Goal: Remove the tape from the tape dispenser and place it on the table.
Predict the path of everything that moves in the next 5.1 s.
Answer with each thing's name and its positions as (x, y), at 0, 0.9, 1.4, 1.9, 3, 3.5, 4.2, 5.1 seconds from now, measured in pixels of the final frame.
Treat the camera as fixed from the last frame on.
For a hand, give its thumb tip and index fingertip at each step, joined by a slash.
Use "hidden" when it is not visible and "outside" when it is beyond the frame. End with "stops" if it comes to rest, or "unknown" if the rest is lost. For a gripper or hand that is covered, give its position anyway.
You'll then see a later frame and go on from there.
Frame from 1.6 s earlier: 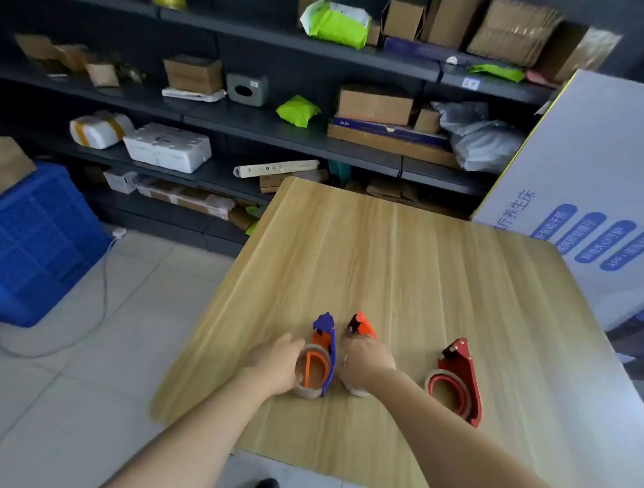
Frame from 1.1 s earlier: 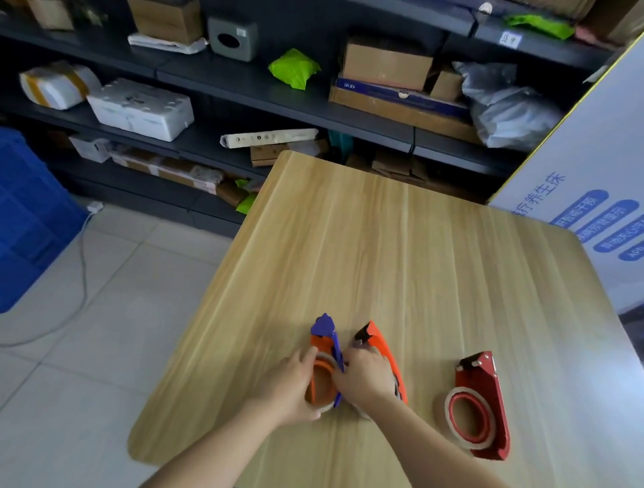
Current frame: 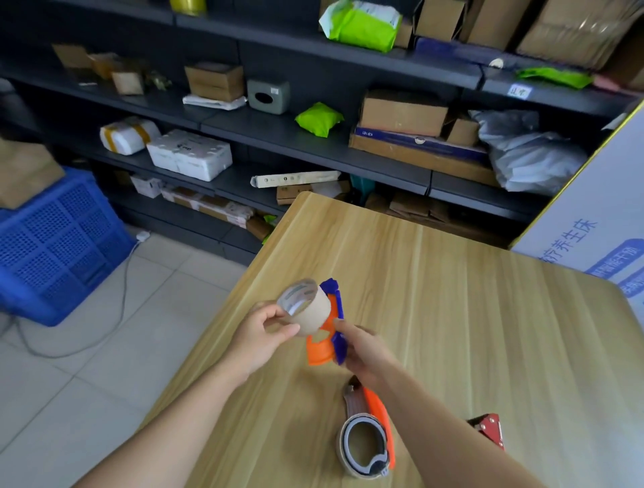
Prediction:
blue and orange tape dispenser: (329, 324) (286, 327) (281, 324) (310, 378) stops
orange and grey tape dispenser: (369, 423) (369, 423) (369, 423) (372, 419) (384, 339) (389, 314) (383, 298) (395, 291)
thin beige tape roll: (304, 307) (284, 298) (294, 294) stops
thin white tape roll: (363, 445) (363, 445) (363, 445) (363, 445) (375, 363) (377, 337) (370, 312) (382, 290)
left hand: (297, 329)/(290, 321) (277, 306)/(274, 305) (286, 306)/(285, 282) (360, 398)/(356, 373) (379, 364)/(378, 368) (387, 338)/(380, 327) (389, 336)/(369, 265) (386, 282)/(384, 281)
right hand: (329, 325)/(331, 332) (306, 361)/(308, 362) (303, 353)/(318, 349) (375, 401)/(380, 389) (385, 348)/(384, 366) (382, 337)/(390, 344) (378, 323)/(382, 320) (394, 322)/(388, 302)

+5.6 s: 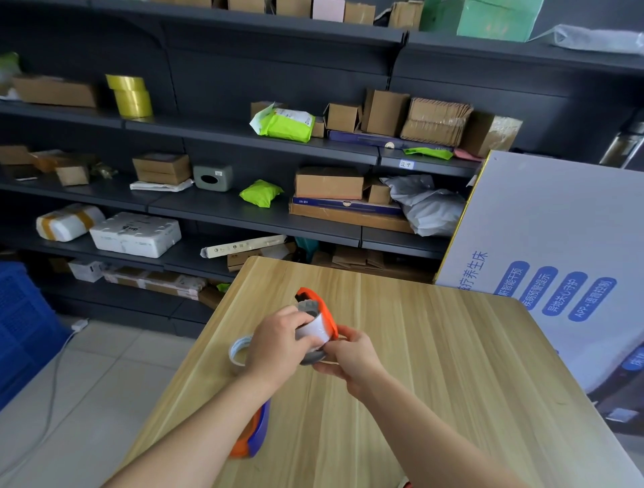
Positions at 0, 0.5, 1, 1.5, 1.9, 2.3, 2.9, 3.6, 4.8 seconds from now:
orange and grey tape dispenser: (318, 324) (332, 336) (323, 380) (325, 401) (320, 413) (322, 418) (294, 431) stops
red tape dispenser: (421, 465) (421, 465) (421, 465) (421, 465) (421, 465) (421, 465) (421, 465) (445, 487) (442, 451)
thin white tape roll: (311, 324) (299, 312) (295, 325) (296, 348) (298, 350) (316, 356) stops
thin tape roll with red core: outside outside outside outside outside outside outside outside (422, 443)
left hand: (321, 331)/(314, 320) (316, 320)/(304, 316) (303, 334)/(296, 332) (292, 362)/(298, 361) (288, 360)/(293, 368) (314, 378)/(325, 365) (316, 400)/(337, 406) outside/(422, 476) (417, 449)/(408, 458)
right hand: (322, 352)/(319, 333) (344, 313)/(325, 343) (336, 394)/(334, 383) (351, 429)/(355, 417) (346, 444)/(343, 448) (346, 452)/(339, 452) (355, 442)/(351, 430) (442, 482)/(447, 466) (448, 446)/(452, 464)

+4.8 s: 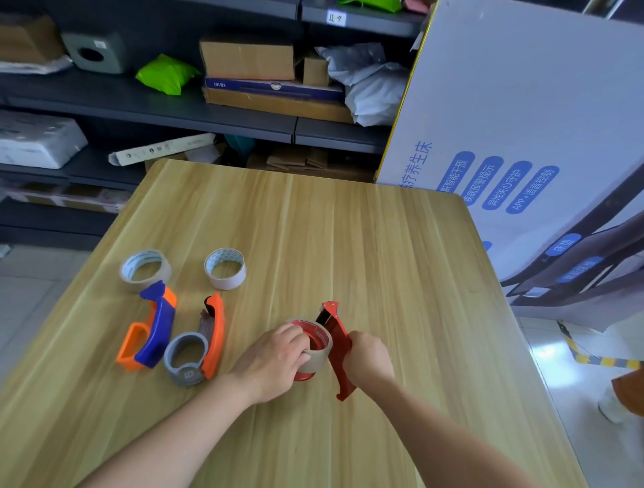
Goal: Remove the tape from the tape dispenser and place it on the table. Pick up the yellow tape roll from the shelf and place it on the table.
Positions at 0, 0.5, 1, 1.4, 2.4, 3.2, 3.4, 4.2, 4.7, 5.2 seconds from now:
red tape dispenser: (330, 350) (313, 354) (309, 350) (308, 341) (283, 354) (283, 354) hidden hidden hidden hidden
thin tape roll with red core: (310, 345) (290, 300) (291, 277) (303, 269) (303, 269) (303, 269) (303, 269) hidden hidden hidden
left hand: (307, 350)/(298, 358) (291, 314)/(284, 319) (294, 280)/(286, 288) (297, 291)/(295, 276) (182, 335)/(174, 323) outside outside outside outside outside
right hand: (346, 342)/(348, 357) (345, 360)/(341, 358) (318, 319)/(330, 336) (316, 311)/(327, 333) (243, 335)/(251, 313) outside outside outside outside outside

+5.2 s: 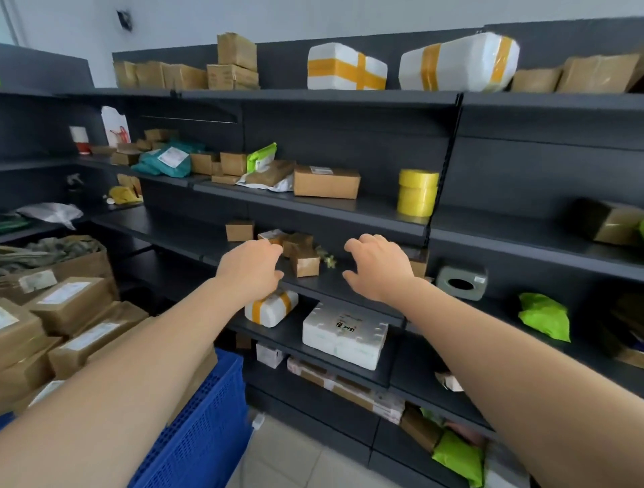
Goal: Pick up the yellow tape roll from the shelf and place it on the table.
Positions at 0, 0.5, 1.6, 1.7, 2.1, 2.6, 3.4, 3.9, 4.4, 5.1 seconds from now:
yellow tape roll: (419, 178) (419, 178) (416, 180) (417, 180) (419, 177) (426, 183) (437, 204) (453, 250) (594, 364) hidden
stack of two yellow tape rolls: (416, 201) (416, 201) (414, 206) (415, 206) (415, 203) (424, 197) (443, 181) (471, 221) (635, 317) hidden
left hand: (284, 268)/(279, 250) (354, 211)/(350, 202) (409, 165)/(403, 180) (409, 165)/(402, 184) (409, 168)/(405, 179) (414, 162)/(417, 169) (428, 183)/(429, 176) (445, 219)/(456, 213) (582, 302)/(600, 292) unknown
right hand: (343, 267)/(348, 248) (391, 209)/(395, 198) (432, 168)/(438, 186) (429, 170)/(431, 191) (431, 172)/(432, 183) (444, 175)/(445, 174) (458, 189)/(462, 182) (483, 229)/(501, 226) outside unknown

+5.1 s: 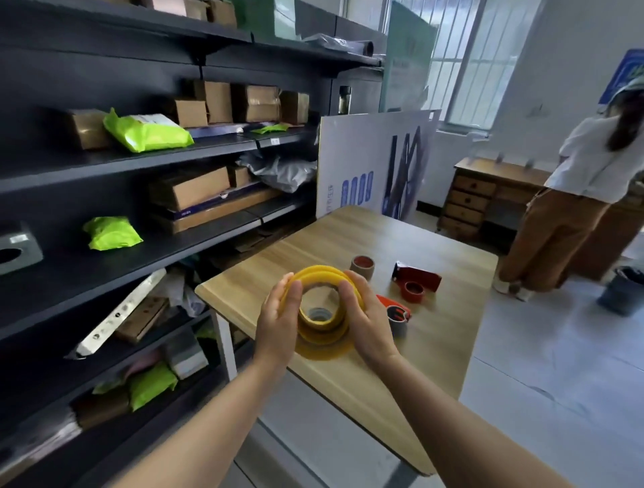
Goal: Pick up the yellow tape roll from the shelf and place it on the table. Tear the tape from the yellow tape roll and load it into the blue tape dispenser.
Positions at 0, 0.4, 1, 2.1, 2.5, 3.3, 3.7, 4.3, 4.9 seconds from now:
yellow tape roll: (322, 324) (364, 330) (373, 357) (384, 364) (378, 324) (396, 266) (384, 256) (390, 235) (385, 235)
stack of two yellow tape rolls: (321, 282) (362, 301) (383, 384) (386, 371) stops
left hand: (297, 279)/(293, 267) (342, 296)/(342, 299) (351, 337)/(353, 350) (368, 353)/(365, 368) (361, 301)/(352, 318) (381, 241)/(367, 257) (388, 229)/(354, 236) (381, 206)/(367, 228) (360, 213)/(366, 237)
right hand: (342, 280)/(338, 269) (375, 295)/(367, 299) (380, 328)/(376, 339) (384, 350)/(388, 352) (377, 305)/(370, 311) (400, 257)/(397, 266) (380, 243)/(375, 250) (389, 224)/(386, 228) (399, 225)/(383, 229)

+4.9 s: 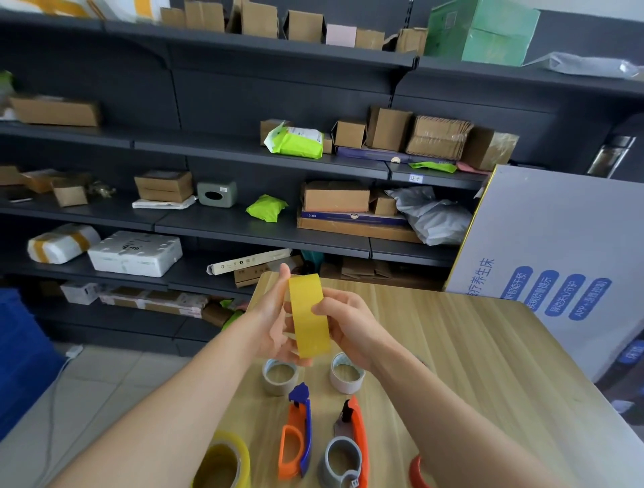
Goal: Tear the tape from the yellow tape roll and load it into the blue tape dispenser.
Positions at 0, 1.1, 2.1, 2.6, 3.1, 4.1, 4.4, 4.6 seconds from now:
left hand: (291, 265)/(317, 308) (299, 269)/(306, 265) (309, 283)/(316, 274) (298, 277)/(299, 280) (284, 264)/(288, 273) (323, 317)/(313, 283) (321, 302)/(313, 278) (318, 296)/(312, 277)
right hand: (312, 311)/(294, 301) (315, 288)/(299, 296) (317, 298)/(292, 296) (307, 295)/(293, 294) (314, 306)/(296, 298) (318, 302)/(297, 303) (325, 298)/(303, 295) (321, 295)/(299, 298)

